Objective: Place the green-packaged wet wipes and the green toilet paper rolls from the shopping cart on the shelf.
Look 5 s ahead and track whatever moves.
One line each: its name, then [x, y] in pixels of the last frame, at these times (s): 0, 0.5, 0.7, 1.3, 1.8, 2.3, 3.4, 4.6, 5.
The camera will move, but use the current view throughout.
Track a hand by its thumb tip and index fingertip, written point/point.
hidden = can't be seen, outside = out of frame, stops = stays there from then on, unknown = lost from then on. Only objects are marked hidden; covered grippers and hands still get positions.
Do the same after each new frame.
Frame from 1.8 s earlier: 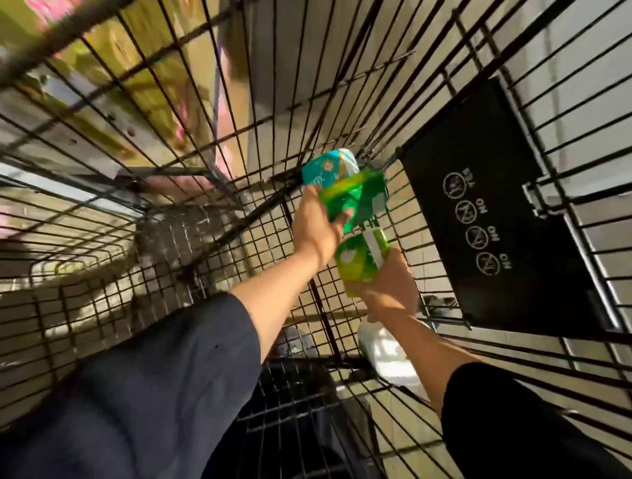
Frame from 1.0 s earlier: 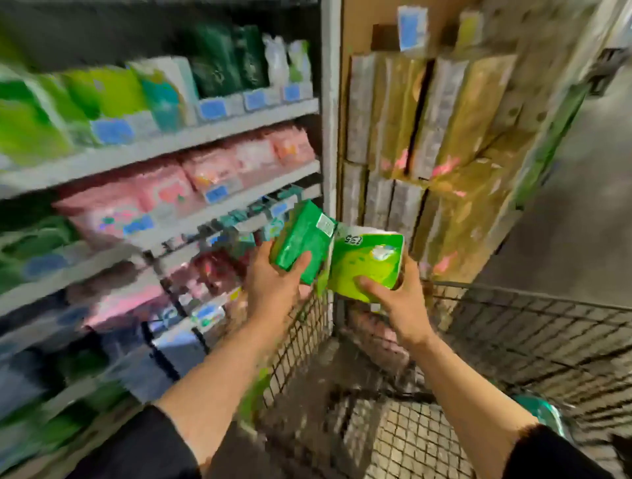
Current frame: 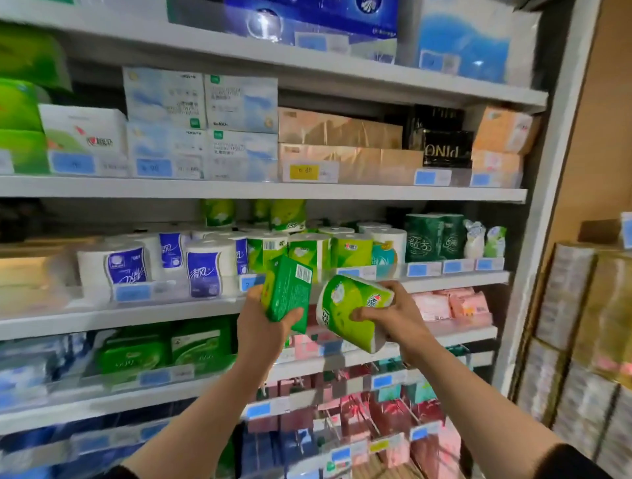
green wet wipes pack: [288, 291] [307, 268] [298, 248] [299, 246] [269, 249] [247, 253] [246, 255] [231, 258] [236, 258]
green toilet paper roll: [354, 311] [359, 267] [352, 253] [362, 233] [341, 231] [307, 224] [316, 224] [288, 223] [307, 227]
left hand: [300, 313]/[279, 293] [321, 283]/[298, 266] [312, 264]/[291, 246] [309, 262]/[290, 241] [281, 261]/[258, 244] [259, 268]/[238, 252] [257, 269]/[241, 255] [240, 270]/[219, 256] [247, 268]/[224, 256]
right hand: [351, 318]/[371, 290] [355, 279]/[381, 241] [351, 267]/[375, 238] [355, 239]/[390, 207] [329, 238]/[378, 205] [293, 223]/[336, 202] [297, 228]/[338, 212] [283, 241]/[309, 211] [299, 240]/[319, 222]

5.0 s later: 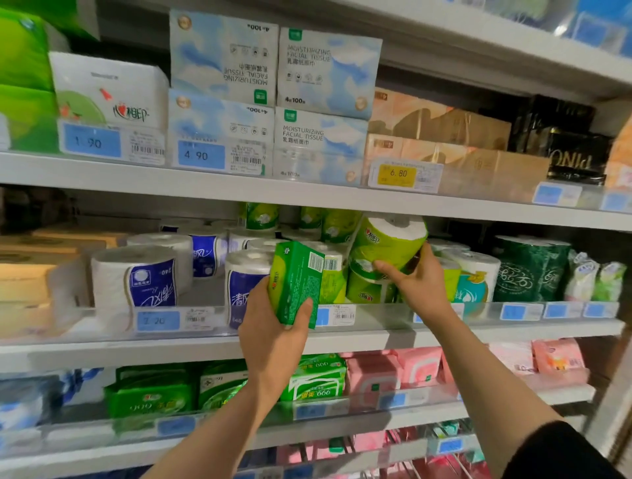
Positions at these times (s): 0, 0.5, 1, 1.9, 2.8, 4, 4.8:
green wet wipes pack: [295, 282] [297, 284] [299, 288] [286, 285] [122, 338] outside outside
green toilet paper roll: [387, 247] [374, 267] [375, 269] [356, 278] [349, 293] hidden hidden
left hand: [309, 298]/[278, 279] [309, 300]/[278, 281] [313, 306]/[285, 286] [302, 303]/[273, 284] [94, 349]/[59, 311] outside outside
right hand: [374, 263]/[398, 241] [365, 274]/[394, 280] [362, 282]/[397, 276] [349, 267]/[362, 258] [159, 337]/[166, 303] outside outside

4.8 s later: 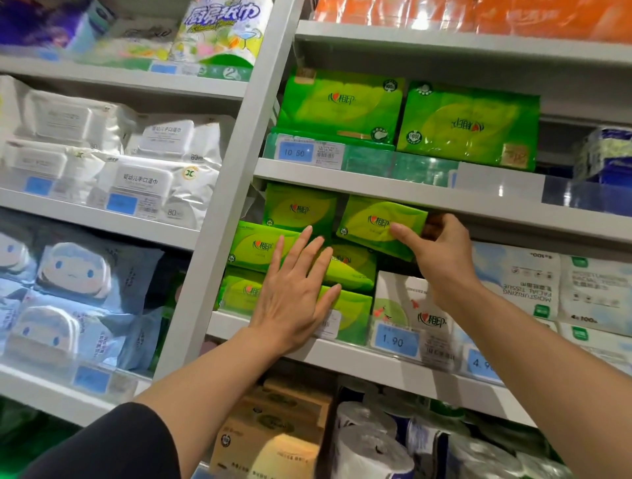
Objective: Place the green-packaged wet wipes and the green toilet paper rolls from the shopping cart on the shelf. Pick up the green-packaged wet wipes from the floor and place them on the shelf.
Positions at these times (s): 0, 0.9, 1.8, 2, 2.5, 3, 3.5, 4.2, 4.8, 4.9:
green wet wipes pack: [381, 226] [344, 238] [343, 250] [354, 240] [338, 264] stops
left hand: [339, 281]/[328, 248] [320, 277]/[300, 261] [316, 274]/[301, 226] [308, 264]/[304, 229] [317, 259]/[312, 223] [321, 287]/[318, 244] outside unknown
right hand: [388, 223]/[411, 219] [353, 236]/[369, 230] [342, 250]/[370, 245] [356, 240]/[385, 232] [347, 263]/[359, 246] [360, 271]/[372, 234] outside unknown

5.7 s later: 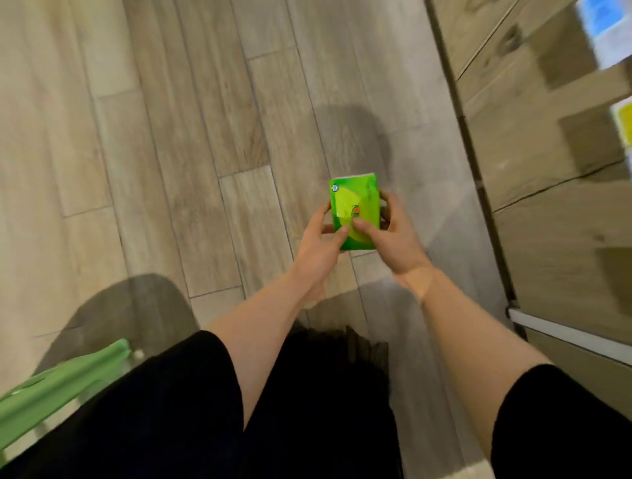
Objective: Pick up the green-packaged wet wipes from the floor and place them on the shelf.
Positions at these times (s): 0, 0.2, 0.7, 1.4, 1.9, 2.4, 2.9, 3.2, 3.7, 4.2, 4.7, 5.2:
green wet wipes pack: [354, 211] [419, 189] hidden hidden hidden hidden hidden hidden hidden hidden hidden hidden
left hand: [349, 229]/[334, 204] [453, 204]/[382, 85] unknown
right hand: [349, 226]/[366, 199] [441, 213]/[444, 129] unknown

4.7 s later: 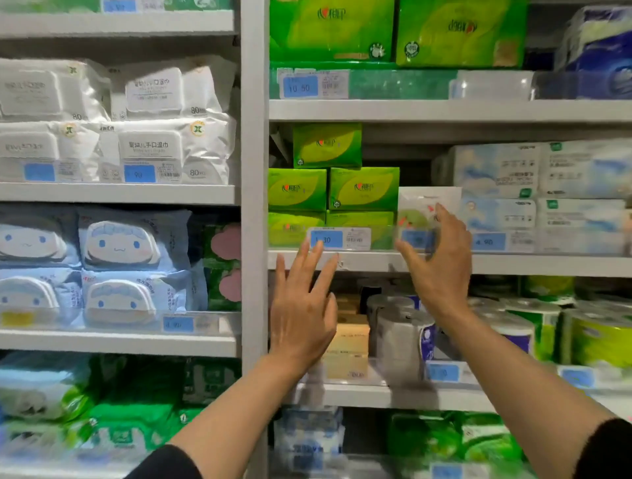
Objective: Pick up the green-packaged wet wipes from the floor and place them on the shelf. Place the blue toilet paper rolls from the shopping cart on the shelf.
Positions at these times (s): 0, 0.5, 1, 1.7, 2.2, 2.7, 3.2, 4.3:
left hand: [329, 293]/[334, 254] outside unknown
right hand: [396, 239]/[434, 206] outside unknown

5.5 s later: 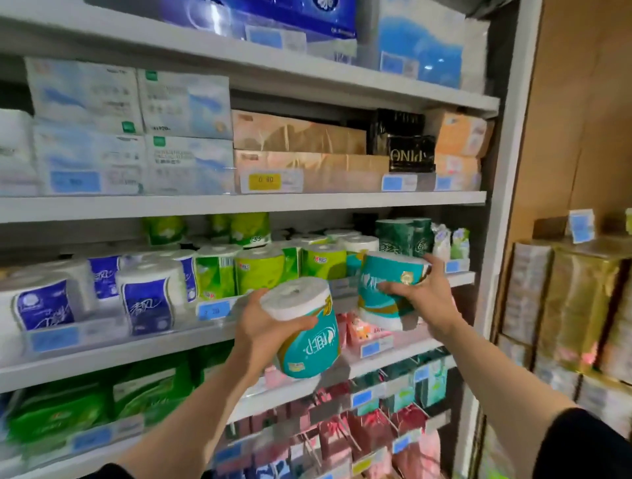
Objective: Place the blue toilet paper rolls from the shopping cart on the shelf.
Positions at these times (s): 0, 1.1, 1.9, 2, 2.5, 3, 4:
teal-blue toilet paper roll: [301, 328] [304, 281] [322, 287] [322, 288] [331, 287] [327, 281] [343, 239]
teal-blue toilet paper roll: [391, 288] [374, 244] [367, 245] [367, 245] [375, 245] [369, 247] [381, 246]
left hand: [313, 325]/[288, 297] [321, 289]/[305, 257] [332, 295]/[308, 261] [333, 295]/[310, 261] [341, 290]/[318, 260] [329, 275]/[309, 260] [349, 235]/[330, 222]
right hand: [382, 288]/[417, 257] [362, 244]/[391, 230] [357, 250]/[380, 239] [351, 263]/[380, 242] [363, 264]/[390, 244] [371, 265]/[382, 249] [374, 257]/[394, 251]

